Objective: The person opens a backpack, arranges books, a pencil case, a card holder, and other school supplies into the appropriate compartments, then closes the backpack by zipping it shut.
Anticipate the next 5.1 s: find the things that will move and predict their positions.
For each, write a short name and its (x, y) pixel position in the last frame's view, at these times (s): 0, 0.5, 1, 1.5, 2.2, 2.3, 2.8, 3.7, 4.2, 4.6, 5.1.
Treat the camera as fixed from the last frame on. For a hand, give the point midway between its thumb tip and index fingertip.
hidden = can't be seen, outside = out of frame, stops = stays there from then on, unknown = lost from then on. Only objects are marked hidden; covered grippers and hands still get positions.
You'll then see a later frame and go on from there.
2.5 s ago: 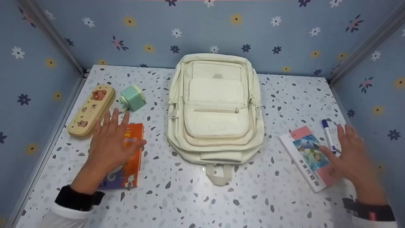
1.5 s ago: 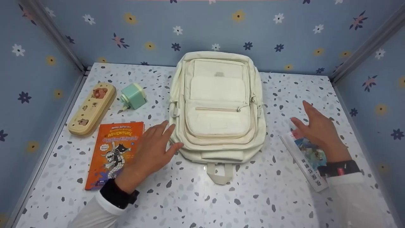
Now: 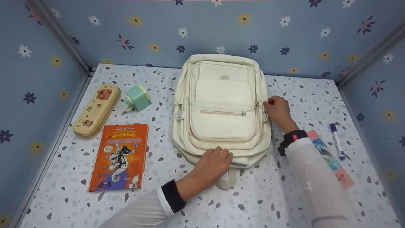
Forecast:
left hand: (220, 154) (213, 156) (204, 155) (198, 151) (186, 149) (185, 147) (177, 137) (198, 154) (193, 152) (187, 146) (182, 135)
right hand: (260, 100) (263, 104) (265, 111) (265, 117) (264, 126) (264, 127) (260, 135) (266, 123) (266, 126) (263, 130) (259, 133)

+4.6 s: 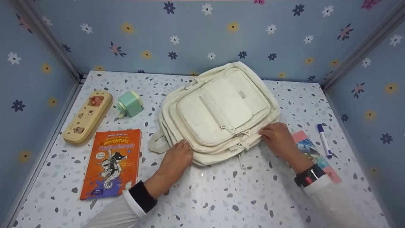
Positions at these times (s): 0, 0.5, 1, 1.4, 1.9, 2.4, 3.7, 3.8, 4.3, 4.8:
left hand: (181, 150) (175, 139) (174, 132) (173, 127) (172, 123) (172, 124) (214, 152) stops
right hand: (254, 132) (251, 135) (249, 138) (247, 139) (244, 141) (240, 141) (241, 136) stops

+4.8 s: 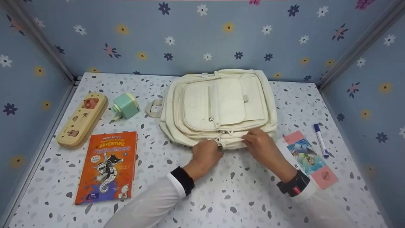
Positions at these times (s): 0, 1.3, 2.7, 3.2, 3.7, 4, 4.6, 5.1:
cream backpack: (218, 109) (218, 110) (219, 110) (220, 110) (220, 111) (220, 114) (221, 118) (222, 118)
left hand: (213, 151) (193, 148) (154, 131) (158, 147) (171, 163) (181, 172) (205, 179) (203, 177)
right hand: (238, 138) (239, 140) (239, 141) (244, 139) (252, 133) (256, 131) (260, 124) (261, 124)

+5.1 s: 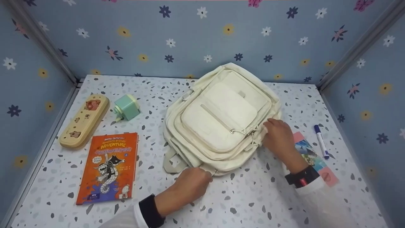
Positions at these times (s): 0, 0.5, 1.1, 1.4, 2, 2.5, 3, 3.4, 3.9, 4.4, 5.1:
left hand: (203, 178) (205, 171) (195, 169) (192, 163) (175, 147) (163, 134) (151, 134) (153, 147) (158, 160) (165, 166) (174, 163)
right hand: (260, 125) (221, 155) (218, 162) (221, 162) (231, 165) (233, 167) (234, 163) (242, 157) (247, 149) (251, 140) (241, 141)

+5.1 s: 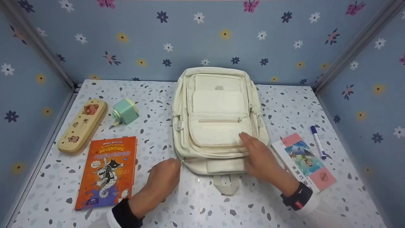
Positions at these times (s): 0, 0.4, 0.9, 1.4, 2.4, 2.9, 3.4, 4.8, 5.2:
left hand: (174, 166) (174, 164) (169, 153) (161, 139) (162, 115) (159, 115) (143, 143) (90, 172) (91, 172)
right hand: (240, 143) (219, 153) (221, 153) (221, 154) (223, 155) (223, 153) (225, 143) (229, 125) (228, 124)

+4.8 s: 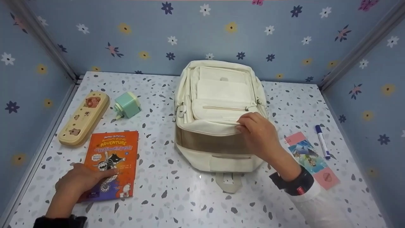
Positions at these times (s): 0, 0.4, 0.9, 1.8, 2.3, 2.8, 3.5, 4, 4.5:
orange adventure book: (109, 165) (109, 165) (110, 162) (148, 165) (189, 177) (219, 161) (221, 138) hidden hidden
left hand: (91, 165) (92, 166) (84, 162) (122, 158) (165, 161) (197, 144) (199, 116) unknown
right hand: (233, 122) (233, 120) (233, 118) (235, 112) (234, 111) (233, 113) (232, 116) stops

